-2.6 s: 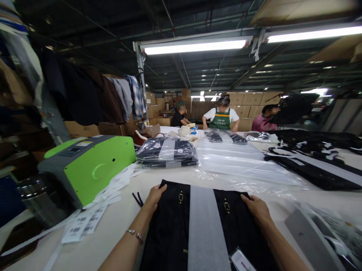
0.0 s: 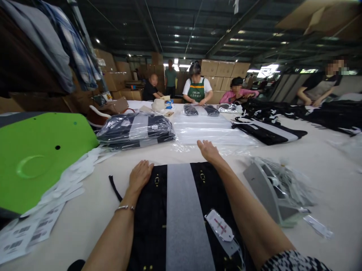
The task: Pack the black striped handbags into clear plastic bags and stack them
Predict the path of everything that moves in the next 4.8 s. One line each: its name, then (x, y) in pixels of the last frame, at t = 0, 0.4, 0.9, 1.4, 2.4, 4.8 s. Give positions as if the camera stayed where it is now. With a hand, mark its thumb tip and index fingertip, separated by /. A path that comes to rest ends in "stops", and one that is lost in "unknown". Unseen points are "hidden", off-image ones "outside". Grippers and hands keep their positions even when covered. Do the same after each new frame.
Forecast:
left hand: (152, 167)/(152, 163) (149, 166)/(151, 163) (145, 165)/(141, 155) (152, 165)/(148, 156) (204, 146)/(204, 143) unknown
right hand: (197, 142)/(201, 141) (194, 162)/(197, 157) (192, 161)/(195, 156) (192, 160)/(195, 156) (193, 161)/(194, 155) (249, 219)/(242, 217)

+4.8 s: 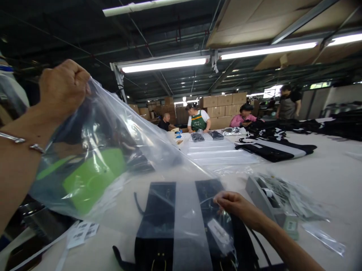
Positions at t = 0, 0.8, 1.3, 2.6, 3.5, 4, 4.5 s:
clear plastic bag: (130, 166) (178, 172) (192, 211) (181, 228) (186, 220) (185, 159) (186, 145)
left hand: (87, 73)/(85, 80) (213, 160)/(211, 163) (197, 258)/(198, 247) outside (134, 226)/(141, 225) unknown
right hand: (217, 200)/(219, 205) (238, 182)/(244, 185) (230, 229)/(224, 216) (195, 212)/(200, 215) (241, 205)/(239, 207) (227, 149)/(234, 150) (214, 160)/(221, 164)

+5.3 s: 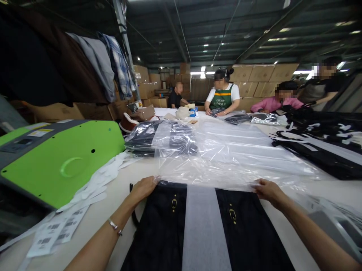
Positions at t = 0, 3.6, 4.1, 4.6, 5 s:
black handbag bundle with white stripe: (204, 230) (226, 231) (221, 230) (215, 229) (207, 226)
clear plastic bag: (209, 154) outside outside outside outside
left hand: (161, 175)/(158, 183) outside unknown
right hand: (249, 185)/(255, 186) (137, 233)/(145, 226) unknown

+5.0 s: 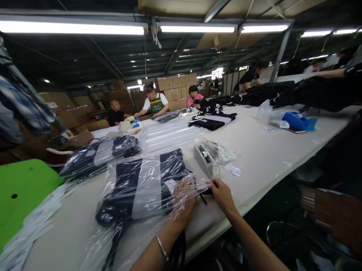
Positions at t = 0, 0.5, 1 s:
black handbag bundle with white stripe: (148, 187) (148, 186) (145, 180)
left hand: (195, 190)/(197, 186) (193, 187)/(192, 188) (186, 178)/(183, 168)
right hand: (208, 181)/(208, 185) (203, 176)/(204, 181) (208, 202)/(210, 206)

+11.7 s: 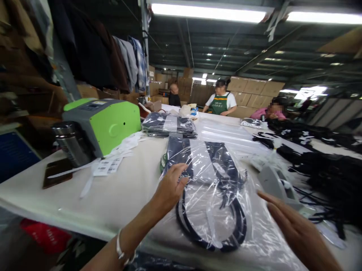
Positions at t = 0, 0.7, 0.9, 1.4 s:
clear plastic bag: (209, 192) (202, 181) (203, 176) (200, 173)
left hand: (184, 176)/(186, 166) (177, 163)/(175, 156) (180, 157)/(176, 151) (180, 142)/(173, 138)
right hand: (252, 197)/(244, 184) (218, 167)/(221, 162) (220, 155)/(220, 154) (215, 147)/(218, 145)

